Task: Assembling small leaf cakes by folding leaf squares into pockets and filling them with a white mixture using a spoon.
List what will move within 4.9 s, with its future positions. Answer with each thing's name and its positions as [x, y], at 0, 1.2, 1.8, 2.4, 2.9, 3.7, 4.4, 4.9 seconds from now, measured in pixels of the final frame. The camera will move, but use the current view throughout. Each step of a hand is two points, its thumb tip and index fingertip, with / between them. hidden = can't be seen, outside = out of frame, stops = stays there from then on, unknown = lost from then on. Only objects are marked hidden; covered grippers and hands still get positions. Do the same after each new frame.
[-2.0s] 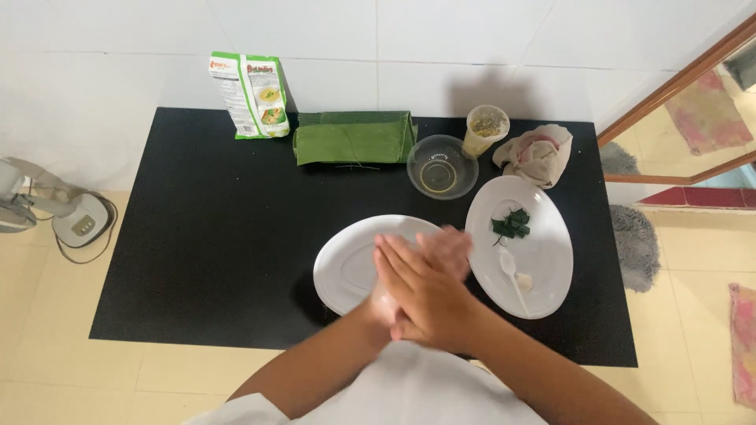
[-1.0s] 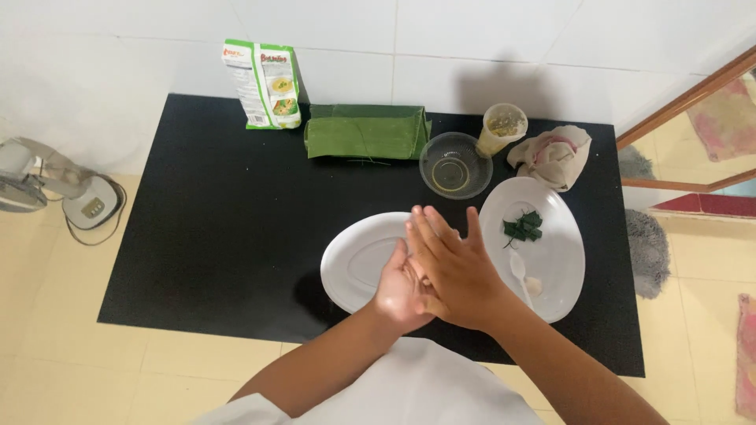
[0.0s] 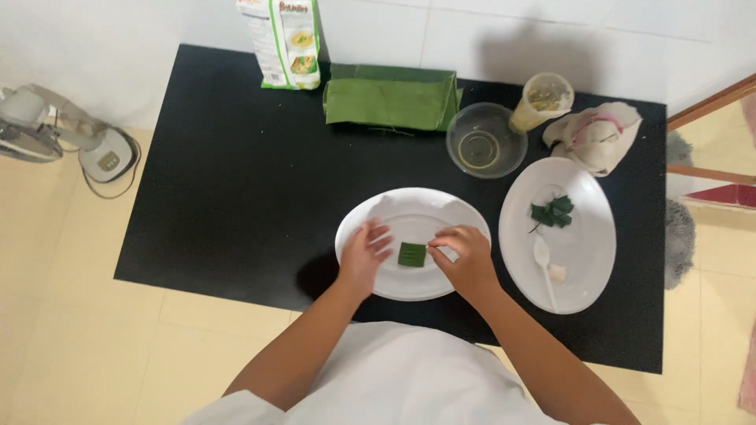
small green banana leaf square: [411, 254] [419, 253] [428, 252] [430, 248] [432, 248] [447, 269] [455, 270] [457, 266]
short white plastic spoon: [545, 267] [545, 267] [545, 267] [545, 267] [545, 267] [548, 260] [545, 256] [565, 241]
small white dough piece: [430, 247] [418, 259] [425, 257] [425, 252] [428, 255] [433, 263] [440, 261] [442, 260]
left hand: [364, 224]/[378, 221] [408, 262]/[401, 252] [410, 257]/[402, 249] [417, 241]/[422, 243] [429, 249]/[431, 241] [430, 260]/[436, 252] [433, 255]/[447, 248] [438, 255]/[448, 247]
right hand: [428, 247]/[431, 246] [420, 258]/[421, 253] [427, 258]/[428, 250] [428, 252]/[433, 246] [429, 255]/[450, 214] [550, 280]/[569, 279] [553, 272]/[561, 269] [565, 255]/[570, 253]

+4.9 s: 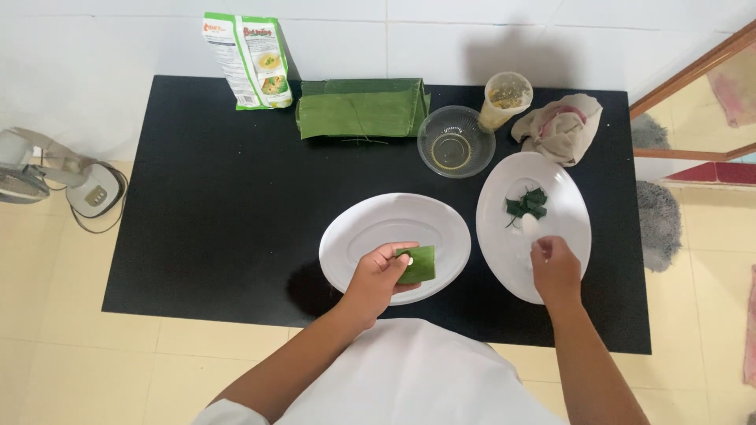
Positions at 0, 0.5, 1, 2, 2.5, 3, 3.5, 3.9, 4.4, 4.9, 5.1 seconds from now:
small green banana leaf square: [417, 264] [413, 267] [410, 266] [411, 260] [401, 259] [411, 264] [400, 261] stops
short white plastic spoon: [534, 233] [438, 262] [438, 266] [426, 272] [432, 271] [430, 266] [431, 264] [428, 274] [432, 267] [441, 265] [433, 266]
left hand: [404, 257]/[415, 248] [405, 258]/[417, 247] [397, 256]/[413, 250] [392, 253]/[411, 246] [381, 252]/[397, 246] [394, 255]/[410, 245] [382, 254]/[395, 242] [392, 259]/[407, 247] [385, 257]/[400, 245] [391, 260]/[407, 249] [385, 257]/[400, 245]
right hand: [535, 246]/[540, 244] [457, 270]/[458, 268] [455, 275]/[456, 274] [447, 284]/[445, 281] [457, 282]/[450, 278] [454, 274]/[452, 275] [456, 273]/[448, 272] [449, 282]/[447, 281] [451, 275]/[450, 275] [463, 274]/[461, 271] [452, 275]/[450, 274]

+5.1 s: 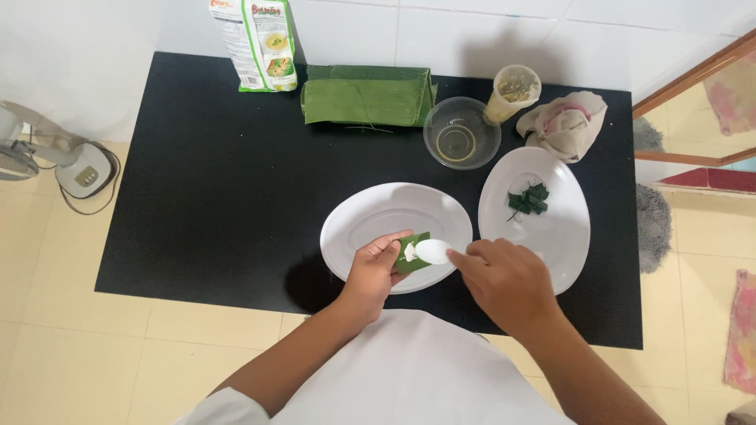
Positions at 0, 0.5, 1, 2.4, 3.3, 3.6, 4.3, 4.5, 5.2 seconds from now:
small green banana leaf square: [412, 253] [429, 276] [427, 240] [419, 253] [418, 254] [416, 252] [401, 254] [389, 250] [383, 231]
short white plastic spoon: [443, 253] [471, 235] [469, 225] [449, 248] [454, 244] [483, 235] [567, 140] [544, 200] [533, 226]
small white dough piece: [410, 251] [426, 274] [428, 240] [421, 251] [418, 250] [416, 248] [403, 251] [391, 248] [384, 228]
left hand: [394, 243]/[408, 232] [416, 257]/[433, 250] [416, 236]/[433, 227] [413, 241]/[423, 226] [406, 242]/[416, 227] [405, 240]/[413, 225] [395, 250]/[394, 227] [382, 244]/[381, 232] [365, 227]/[373, 221]
right hand: [462, 262]/[460, 261] [462, 261]/[462, 254] [450, 249]/[446, 256] [463, 255]/[473, 257] [458, 252]/[473, 269] [490, 246]/[491, 241] [578, 157]/[576, 156] [558, 217]/[557, 215] [535, 105]/[535, 107]

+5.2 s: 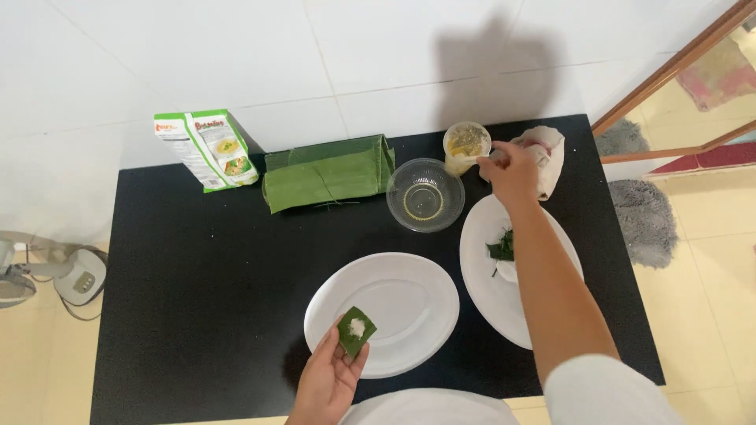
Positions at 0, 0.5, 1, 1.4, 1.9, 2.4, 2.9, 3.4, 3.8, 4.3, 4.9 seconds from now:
small green banana leaf square: [356, 331] [350, 328] [376, 290] [386, 292] [380, 295] [389, 310] [372, 316] [404, 349] [404, 364] [404, 365] [385, 374]
long white plastic spoon: [475, 157] [467, 144] [461, 200] [420, 295] [422, 311] [481, 175] hidden hidden hidden hidden hidden
small white dough piece: [357, 327] [351, 325] [378, 288] [390, 291] [383, 294] [391, 308] [374, 313] [405, 343] hidden hidden hidden
left hand: [335, 333]/[345, 320] [327, 324]/[339, 313] [357, 281]/[368, 274] [367, 282]/[378, 277] [363, 291]/[376, 287] [367, 301]/[381, 292] [357, 318]/[366, 311] [388, 338]/[397, 326] [388, 357]/[398, 346] [397, 377]/[398, 353] [379, 375]/[385, 367]
right hand: [484, 167]/[485, 168] [500, 139]/[493, 135] [521, 189]/[517, 186] [473, 289]/[462, 298] [483, 306]/[473, 318] [535, 188]/[534, 186] [498, 160]/[509, 151] [424, 337]/[412, 327] [424, 362]/[411, 361] [414, 375]/[412, 354] [398, 377]/[384, 383]

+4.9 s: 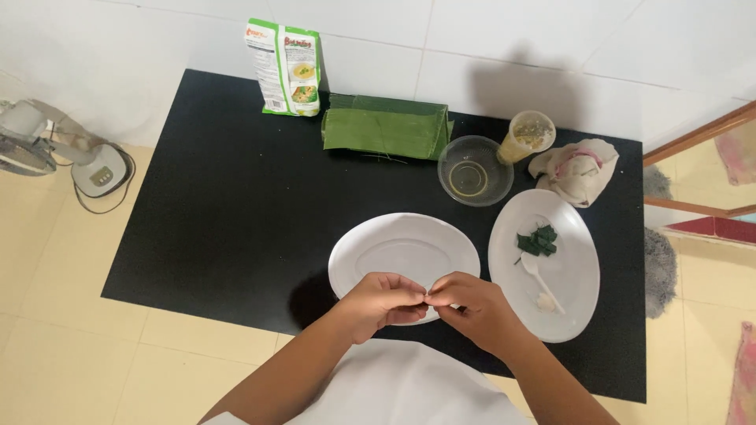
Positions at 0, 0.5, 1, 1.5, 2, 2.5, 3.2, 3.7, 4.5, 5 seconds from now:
small green banana leaf square: [426, 299] [382, 262] [308, 258] [323, 248] [411, 227] [444, 253] [439, 270] [445, 252] [440, 274] [459, 262]
thin banana leaf strip: [379, 133] [379, 133] [374, 125] [380, 109] [406, 171] [447, 269] [457, 277] [449, 269] [452, 279] [457, 275]
left hand: [422, 297]/[425, 295] [380, 261]/[376, 244] [301, 254]/[310, 250] [319, 244]/[326, 239] [406, 224]/[416, 220] [443, 250]/[442, 250] [437, 267]/[444, 272] [437, 258]/[437, 271] [442, 271]/[446, 278] [461, 278]/[458, 271]
right hand: [436, 305]/[425, 304] [393, 264]/[396, 265] [378, 137]/[387, 139] [384, 110]/[383, 114] [420, 221]/[429, 230] [453, 303]/[463, 318] [463, 270]/[461, 258] [452, 273]/[450, 268] [453, 281]/[450, 290] [463, 277]/[456, 280]

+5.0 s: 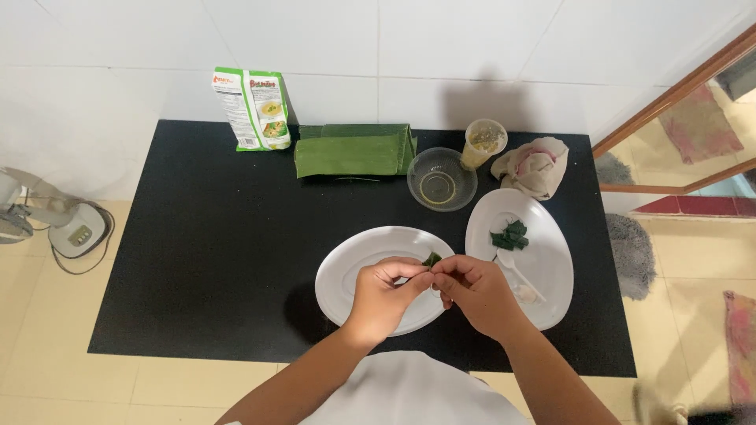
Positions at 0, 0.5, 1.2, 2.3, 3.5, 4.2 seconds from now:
small green banana leaf square: [430, 261] [431, 261] [429, 272] [427, 289] [524, 226] [528, 221]
thin banana leaf strip: [430, 273] [435, 287] [435, 278] [410, 261] [518, 214] [520, 212]
left hand: [434, 275]/[431, 269] [432, 272]/[433, 271] [414, 267]/[420, 272] [403, 251]/[404, 253] [418, 315]/[417, 314] [498, 280]/[479, 280]
right hand: [436, 274]/[431, 278] [440, 273]/[434, 274] [440, 276]/[438, 282] [448, 299]/[449, 271] [529, 227]/[528, 223] [540, 271]/[541, 271]

